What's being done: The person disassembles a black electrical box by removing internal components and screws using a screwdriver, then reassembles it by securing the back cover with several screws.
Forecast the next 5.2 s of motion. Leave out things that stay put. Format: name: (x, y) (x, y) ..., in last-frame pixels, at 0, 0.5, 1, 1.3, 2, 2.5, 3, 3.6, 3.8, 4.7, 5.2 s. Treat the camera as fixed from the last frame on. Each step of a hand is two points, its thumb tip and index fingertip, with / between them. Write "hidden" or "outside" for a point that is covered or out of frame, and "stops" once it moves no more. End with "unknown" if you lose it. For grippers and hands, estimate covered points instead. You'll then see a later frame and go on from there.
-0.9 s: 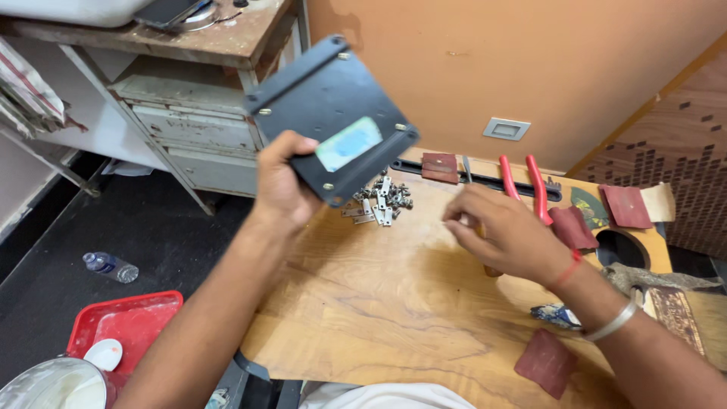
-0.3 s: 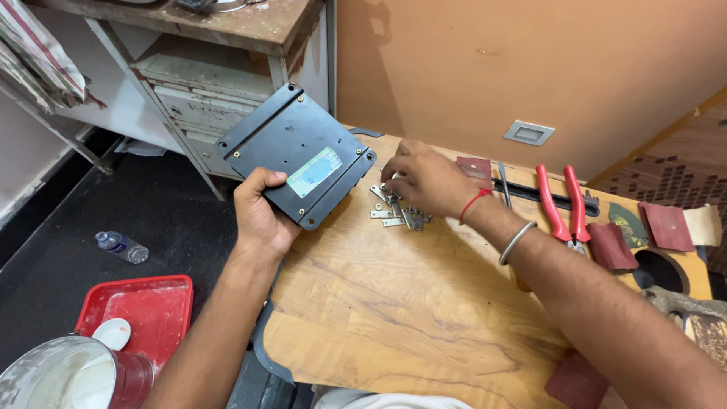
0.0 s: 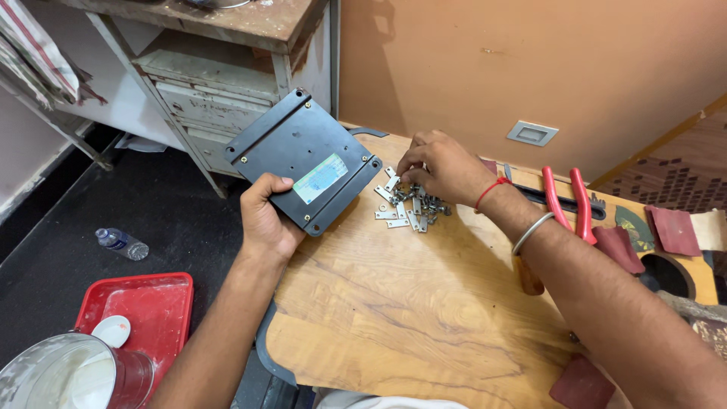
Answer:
black electrical box: (303, 162) (323, 171) (391, 160) (412, 173) (505, 248) (488, 290) (493, 295) (484, 297) (491, 295) (485, 291) (476, 288)
black coil assembly with white wires and circuit board: hidden hidden hidden hidden hidden (494, 271) (494, 278) (491, 283) (495, 279) (399, 173) (383, 138)
left hand: (285, 180)/(301, 155) (304, 184)/(325, 155) (367, 175)/(393, 158) (390, 186)/(411, 166) (444, 284)/(486, 230) (462, 298)/(494, 288) (445, 312)/(489, 267) (476, 313)/(460, 280) (484, 308)/(466, 276) (392, 190)/(386, 182) (384, 159)/(368, 143)
right hand: (406, 178)/(403, 176) (470, 290)/(477, 285) outside outside (628, 227)/(532, 239) (516, 288)/(516, 248) (533, 290)/(545, 257) (532, 296)/(536, 265) (544, 287)/(544, 262) (508, 374)/(499, 312) (498, 358)/(489, 315)

